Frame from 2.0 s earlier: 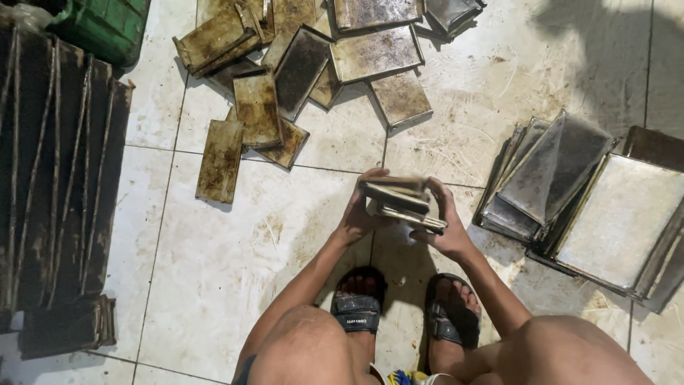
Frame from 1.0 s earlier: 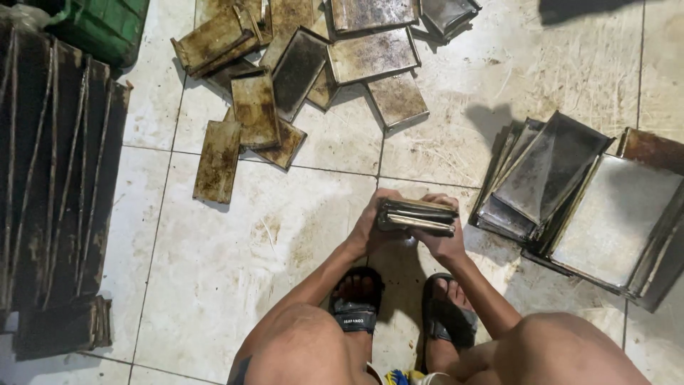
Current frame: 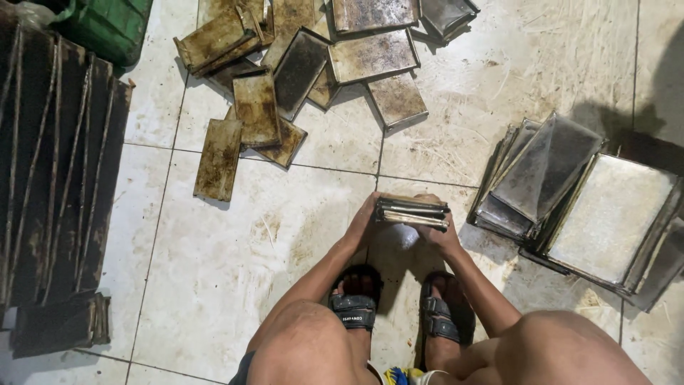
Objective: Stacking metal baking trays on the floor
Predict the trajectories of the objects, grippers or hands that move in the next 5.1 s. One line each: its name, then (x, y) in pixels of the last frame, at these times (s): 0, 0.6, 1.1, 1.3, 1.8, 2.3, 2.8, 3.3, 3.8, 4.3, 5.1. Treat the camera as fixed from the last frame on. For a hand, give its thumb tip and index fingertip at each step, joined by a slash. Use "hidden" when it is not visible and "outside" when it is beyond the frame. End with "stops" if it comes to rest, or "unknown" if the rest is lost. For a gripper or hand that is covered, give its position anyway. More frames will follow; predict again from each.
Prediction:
right hand: (405, 220)/(413, 202) (418, 231)/(417, 202) (418, 231)/(416, 202) (421, 236)/(418, 202) (424, 240)/(420, 202) (424, 241)/(421, 201) (420, 241)/(419, 202) (424, 242)/(420, 202) stops

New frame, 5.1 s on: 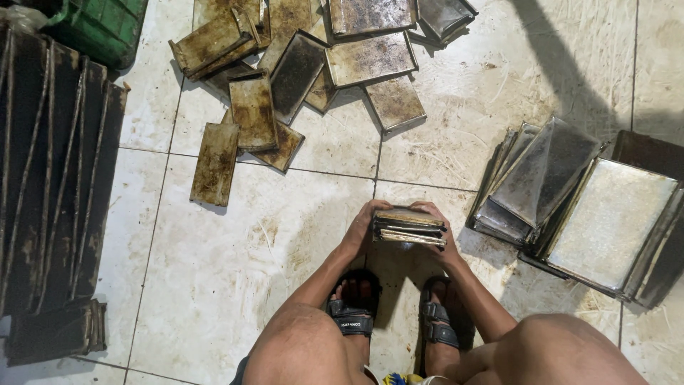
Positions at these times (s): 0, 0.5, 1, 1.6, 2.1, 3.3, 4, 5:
stack of metal baking trays: (409, 227) (410, 226) (410, 227) (409, 227) (409, 226) (409, 220) (404, 190) (420, 183)
left hand: (391, 239)/(387, 208) (394, 239)/(389, 207) (391, 239)/(387, 209) (392, 238)/(387, 208) (392, 237)/(388, 207) (392, 233)/(389, 204) (399, 213)/(385, 211) (421, 201)/(403, 206)
right hand: (420, 249)/(416, 207) (423, 250)/(417, 207) (424, 250)/(417, 207) (423, 249)/(416, 208) (424, 251)/(417, 207) (404, 232)/(409, 208) (400, 204)/(419, 212) (418, 193)/(426, 208)

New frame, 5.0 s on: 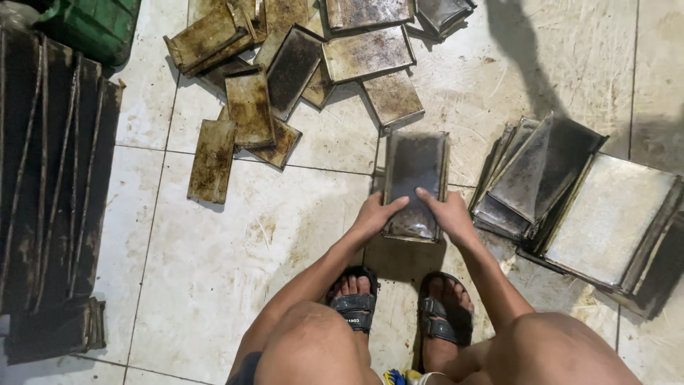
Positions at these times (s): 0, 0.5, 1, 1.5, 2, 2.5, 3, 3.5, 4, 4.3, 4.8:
stack of metal baking trays: (415, 185) (488, 177) (540, 183) (566, 186) (521, 170) (529, 172) (536, 176) stops
small dark-faced metal tray: (392, 98) (392, 98) (392, 98) (392, 98) (392, 98) (392, 98) (392, 98) (392, 98) (392, 98) (392, 98) (394, 83)
pale stained metal tray: (368, 53) (368, 53) (368, 53) (368, 53) (368, 53) (368, 53) (368, 53) (368, 53) (368, 53) (368, 53) (380, 46)
left hand: (415, 203)/(398, 208) (485, 196)/(464, 198) (552, 202)/(504, 194) (556, 208)/(524, 191) (496, 188)/(475, 165) (509, 196)/(485, 164) (515, 195)/(489, 158) (457, 198)/(447, 164) (331, 172)/(320, 157) (340, 132)/(325, 107) (377, 94)/(370, 65)
right hand: (413, 195)/(421, 211) (485, 185)/(496, 210) (543, 192)/(548, 217) (572, 198)/(570, 223) (528, 195)/(545, 194) (562, 192)/(563, 197) (577, 197)/(594, 186) (510, 189)/(524, 174) (415, 196)/(418, 177) (402, 145)/(416, 118) (381, 122)/(398, 87)

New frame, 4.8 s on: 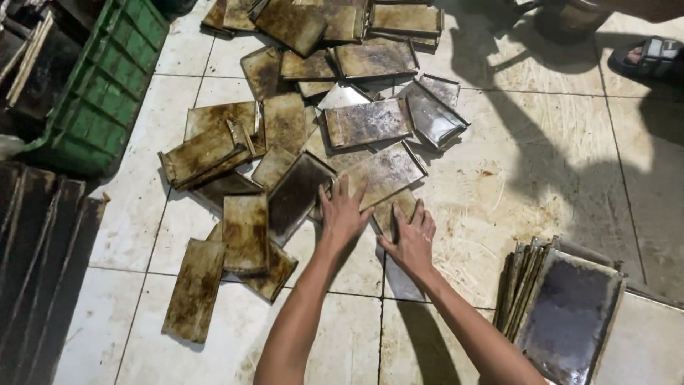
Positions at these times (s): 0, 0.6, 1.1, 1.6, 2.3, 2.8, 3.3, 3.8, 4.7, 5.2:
small dark-faced metal tray: (395, 212) (397, 263) (412, 324) (442, 341) (405, 336) (399, 348) (397, 343) (424, 340) (424, 363) (413, 359)
pale stained metal tray: (381, 175) (368, 227) (357, 270) (361, 267) hidden hidden hidden hidden hidden hidden
blackened metal tray: (296, 197) (274, 233) (265, 326) (265, 326) (265, 305) (296, 304) (369, 344) hidden hidden hidden
tan greasy metal tray: hidden (341, 265) (341, 265) (341, 265) (341, 265) (341, 265) (341, 265) (342, 245) (368, 335) (362, 347)
left hand: (374, 210)/(366, 181) (360, 264)/(347, 240) (324, 286)/(333, 262) (331, 287)/(330, 268) (320, 280)/(307, 263) (299, 276)/(287, 268) (360, 316)/(363, 309) (349, 269)/(349, 272) (340, 292)/(338, 282) (350, 298)/(347, 291)
right hand: (379, 240)/(395, 204) (390, 290)/(399, 247) (428, 339)/(416, 295) (438, 348)/(437, 323) (427, 315)/(427, 309) (412, 318)/(412, 306) (411, 317)/(407, 313) (439, 313)/(438, 310) (442, 322)/(445, 304) (427, 321)/(424, 312)

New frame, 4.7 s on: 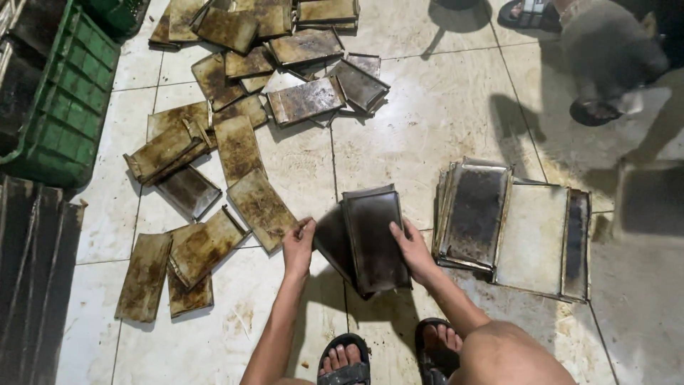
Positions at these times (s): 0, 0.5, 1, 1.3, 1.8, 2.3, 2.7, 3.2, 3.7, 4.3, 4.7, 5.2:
small dark-faced metal tray: (375, 241) (380, 255) (370, 257) (372, 245) (372, 244) (390, 230) (416, 227) (454, 237) (470, 228) (452, 221) (446, 217) (458, 225)
tan greasy metal tray: (336, 242) (333, 267) hidden hidden hidden hidden hidden hidden hidden hidden hidden hidden
left hand: (312, 223)/(311, 220) (324, 238)/(323, 236) (315, 224)/(319, 225) (363, 246)/(340, 224) (362, 246)/(337, 219) (388, 228)/(362, 202) (425, 227)/(397, 198) (468, 237)/(444, 202) (498, 249)/(470, 204) (470, 239)/(445, 201) (430, 230)/(406, 198) (312, 238)/(281, 227)
right hand: (391, 222)/(397, 219) (387, 237)/(387, 238) (375, 237)/(380, 232) (373, 227)/(387, 219) (377, 224)/(397, 214) (410, 209)/(428, 196) (446, 208)/(461, 195) (500, 216)/(515, 209) (505, 223)/(537, 209) (489, 226)/(517, 206) (468, 228)/(490, 203) (347, 236)/(354, 211)

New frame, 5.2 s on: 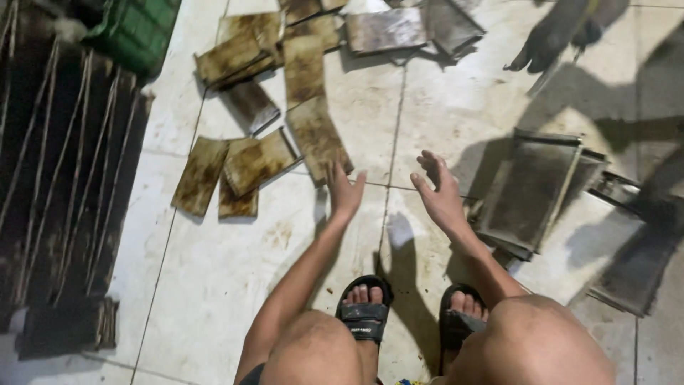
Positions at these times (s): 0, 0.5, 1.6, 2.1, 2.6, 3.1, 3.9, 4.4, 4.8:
brown greasy metal tray: (318, 139) (316, 134) (372, 134) (364, 224) (384, 194) (371, 188) (378, 200) (387, 198) (393, 200)
golden stained metal tray: (261, 161) (263, 163) (306, 195) (351, 183) hidden hidden hidden hidden hidden
yellow-brown stained metal tray: (199, 175) (199, 175) (199, 175) (199, 175) (199, 175) (268, 170) hidden hidden hidden
rusty brown metal tray: (238, 202) (238, 202) (238, 202) (238, 202) (238, 202) (238, 202) (259, 203) (296, 221) (350, 195)
left hand: (368, 172)/(338, 154) (338, 169)/(316, 156) (325, 191)/(313, 179) (361, 204)/(355, 198) (301, 174)/(273, 150) (286, 187)/(286, 190) (296, 188)/(266, 183) (303, 211)/(295, 200) (348, 209)/(349, 206)
right hand: (411, 177)/(423, 152) (345, 166)/(358, 148) (391, 147)/(397, 145) (364, 214)/(364, 205) (393, 198)/(400, 193) (381, 194)/(387, 190) (393, 200)/(402, 190) (403, 198)/(410, 193) (404, 196)/(414, 193)

